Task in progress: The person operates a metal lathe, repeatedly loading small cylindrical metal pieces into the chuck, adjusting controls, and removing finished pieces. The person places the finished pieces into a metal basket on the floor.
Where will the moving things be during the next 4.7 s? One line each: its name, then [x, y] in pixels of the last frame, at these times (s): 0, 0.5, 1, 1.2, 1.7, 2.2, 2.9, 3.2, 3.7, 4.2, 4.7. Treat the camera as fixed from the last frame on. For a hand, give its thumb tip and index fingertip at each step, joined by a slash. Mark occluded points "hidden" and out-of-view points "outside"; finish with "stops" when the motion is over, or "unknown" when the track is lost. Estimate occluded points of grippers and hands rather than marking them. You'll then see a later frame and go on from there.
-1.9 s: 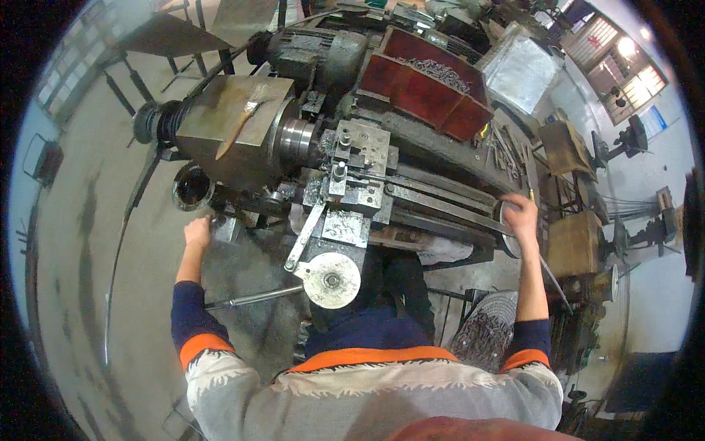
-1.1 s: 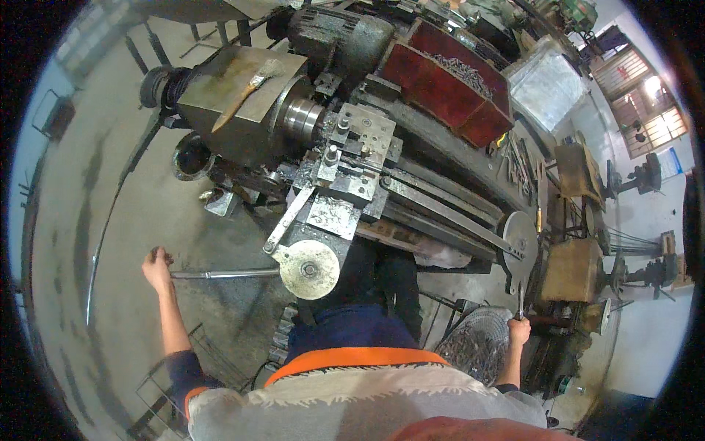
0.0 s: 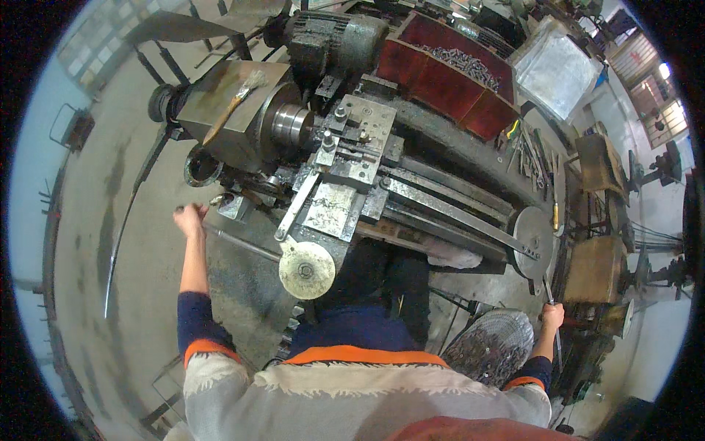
long curved steel collet lever: [129, 207] [129, 207] [129, 207] [129, 207] [129, 207] [129, 207] [151, 199] [153, 204] [160, 228] stops
steel feed lever with brass disc: [242, 243] [248, 226] [246, 225] [245, 220] stops
steel feed lever with grey disc: [551, 300] [535, 307] [558, 287] [563, 295] [567, 301] stops
small cylindrical metal piece: hidden hidden hidden hidden hidden hidden hidden [313, 137] [394, 227] [429, 185] hidden
left hand: [192, 205]/[190, 203] [207, 174]/[201, 173] [208, 174]/[204, 172] [202, 175]/[202, 177] [234, 198]/[224, 203] [225, 208]/[220, 204] [159, 233]/[146, 241] [169, 237]/[158, 228] [384, 234]/[398, 215] [342, 226]/[351, 212] [253, 193]/[252, 186]
right hand: [549, 305]/[553, 309] [529, 323]/[532, 329] [556, 292]/[564, 292] [552, 294]/[566, 289] [505, 309]/[514, 299] [500, 228]/[505, 207] [313, 145]/[314, 133] [332, 173]/[324, 148] [406, 281]/[390, 239] [440, 221]/[430, 192] [483, 205]/[487, 178]

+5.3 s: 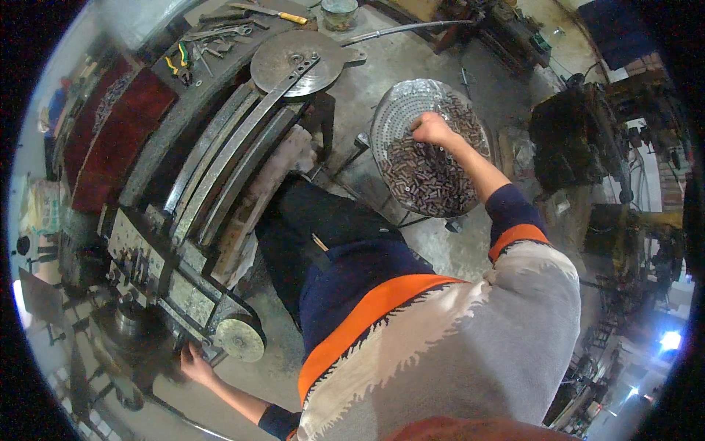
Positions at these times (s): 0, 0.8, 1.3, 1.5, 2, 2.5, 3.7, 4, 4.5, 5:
long curved steel collet lever: [187, 421] [187, 421] [187, 421] [187, 421] [187, 421] [187, 421] outside outside stops
small cylindrical metal piece: hidden [401, 118] [267, 148] [194, 244] [175, 302] [135, 295] [135, 287] [137, 288] hidden hidden
left hand: [188, 344]/[188, 342] [188, 344]/[186, 344] [174, 310]/[165, 303] [187, 266]/[190, 258] [171, 302]/[183, 301] [216, 440]/outside outside outside [215, 364]/[212, 365] [217, 368]/[211, 372]
right hand: [418, 135]/[417, 129] [400, 125]/[403, 120] [311, 173]/[273, 157] [250, 244]/[204, 250] [201, 290]/[184, 307] [146, 285]/[141, 285] [143, 283]/[136, 280] [146, 283]/[142, 282] [148, 256]/[129, 262] [359, 45]/[350, 31]

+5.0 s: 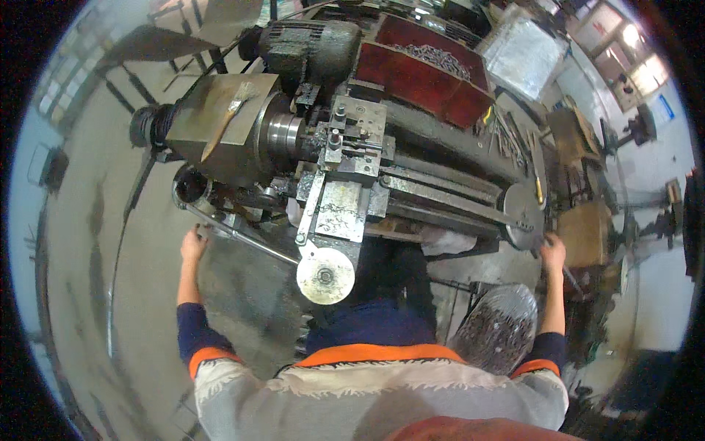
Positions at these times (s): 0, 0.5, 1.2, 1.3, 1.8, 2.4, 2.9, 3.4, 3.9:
steel feed lever with brass disc: [245, 238] [253, 239] [258, 244] [259, 244] [256, 243] [245, 290] [245, 285] [244, 301] [245, 298]
steel feed lever with grey disc: [566, 272] [561, 265] [536, 285] [535, 285] [534, 287] [541, 287] [534, 286] [553, 269] [558, 272]
lathe tool carriage: [355, 140] [355, 140] [356, 140] [356, 140] [359, 139] [359, 157] [357, 154] [365, 160] [350, 170]
small metal switch handle: [202, 228] [202, 228] [202, 228] [202, 228] [202, 228] [202, 228] [202, 228] [202, 228] [213, 220]
left hand: [207, 233]/[197, 226] [206, 194]/[206, 200] [208, 200]/[208, 201] [208, 199]/[209, 200] [206, 198]/[207, 202] [183, 290]/[186, 291] [183, 281]/[185, 279] [185, 308]/[189, 312] [214, 228]/[204, 225]
right hand: [542, 247]/[547, 235] [558, 268]/[569, 260] [533, 305]/[536, 306] [532, 306]/[536, 307] [529, 304]/[533, 305] [539, 298]/[541, 302] [530, 306]/[532, 313] [552, 275]/[557, 278] [521, 288]/[532, 277]

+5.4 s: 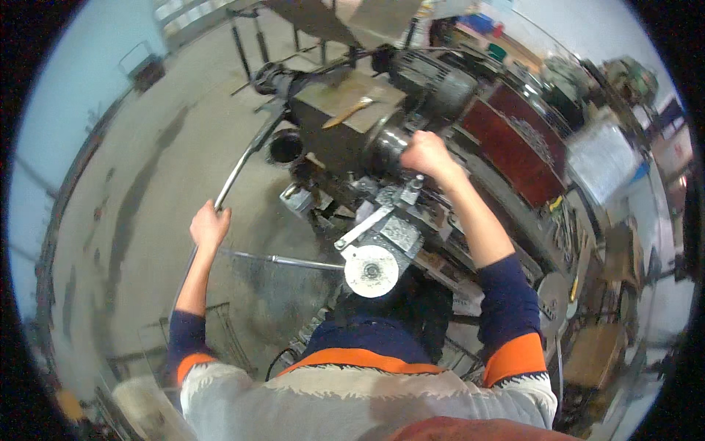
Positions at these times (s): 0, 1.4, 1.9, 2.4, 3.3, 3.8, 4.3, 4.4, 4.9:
long curved steel collet lever: [228, 187] [270, 129] [225, 186] [194, 154] [213, 155] stops
steel feed lever with brass disc: [281, 260] [281, 260] [281, 260] [281, 260] [281, 260] [284, 265] [290, 252] stops
steel feed lever with grey disc: [560, 364] [560, 364] [560, 364] [560, 364] [560, 364] [547, 364] [537, 364] [538, 364] [547, 365]
lathe tool carriage: [424, 201] [424, 201] [424, 201] [424, 201] [424, 201] [433, 188] stops
left hand: [227, 208]/[213, 211] [271, 150]/[266, 142] [216, 218]/[209, 210] [169, 173]/[171, 171] [266, 198]/[266, 185] [226, 233]/[228, 234] [229, 207]/[230, 205] [230, 207]/[230, 203] [232, 214]/[235, 217]
right hand: [408, 157]/[413, 153] [423, 162]/[420, 156] [412, 163]/[411, 158] [415, 162]/[418, 159] [556, 318]/[563, 309] [542, 373]/[547, 375] [524, 382]/[527, 383] [524, 382]/[527, 383] [539, 377]/[544, 379]

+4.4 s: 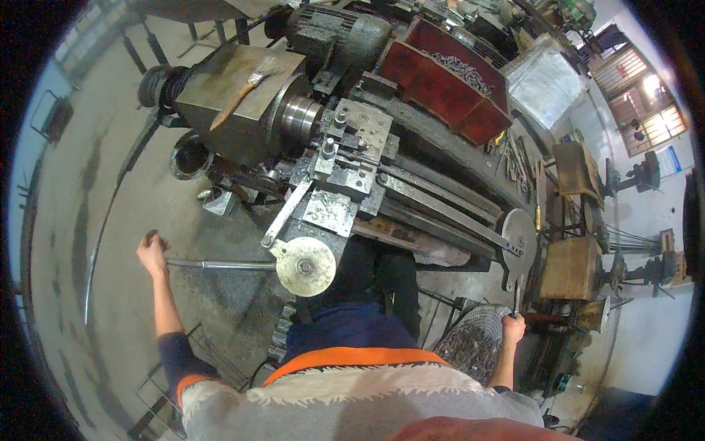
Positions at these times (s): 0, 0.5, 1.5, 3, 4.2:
steel feed lever with brass disc: [222, 265] [225, 263] [245, 223] [230, 214] [230, 214]
steel feed lever with grey disc: [518, 303] [527, 300] [528, 298] [551, 299] [551, 299]
lathe tool carriage: [354, 149] [351, 147] [355, 132] stops
small cylindrical metal piece: hidden hidden hidden [400, 134] [397, 224]
left hand: [155, 235]/[155, 231] [161, 242]/[164, 243] [196, 168]/[195, 173] [161, 186]/[156, 177] [387, 233]/[400, 215]
right hand: [508, 320]/[512, 320] [523, 311]/[528, 311] [524, 305]/[530, 309] [402, 151]/[399, 126] [411, 275]/[392, 237]

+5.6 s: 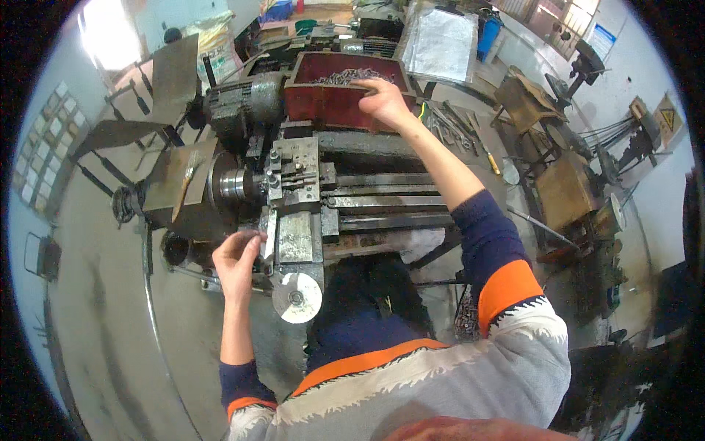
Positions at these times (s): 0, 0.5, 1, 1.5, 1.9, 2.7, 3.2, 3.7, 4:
long curved steel collet lever: [152, 320] [152, 320] [152, 320] [152, 320] [152, 320] [152, 320] [152, 318] [128, 318] [125, 314]
small cylindrical metal piece: hidden hidden hidden hidden [364, 229] [261, 185] stops
left hand: [256, 241]/[258, 236] [230, 251]/[229, 248] [227, 251]/[226, 247] [233, 253]/[231, 249] [328, 230]/[323, 230] [180, 270]/[169, 257] [169, 346]/[164, 351] [125, 349]/[124, 347] [125, 334]/[123, 330]
right hand: [363, 113]/[351, 98] [477, 239]/[476, 225] [490, 297]/[492, 297] [492, 276]/[493, 277] [385, 251]/[371, 236] [280, 196]/[269, 188] [269, 188]/[262, 185] stops

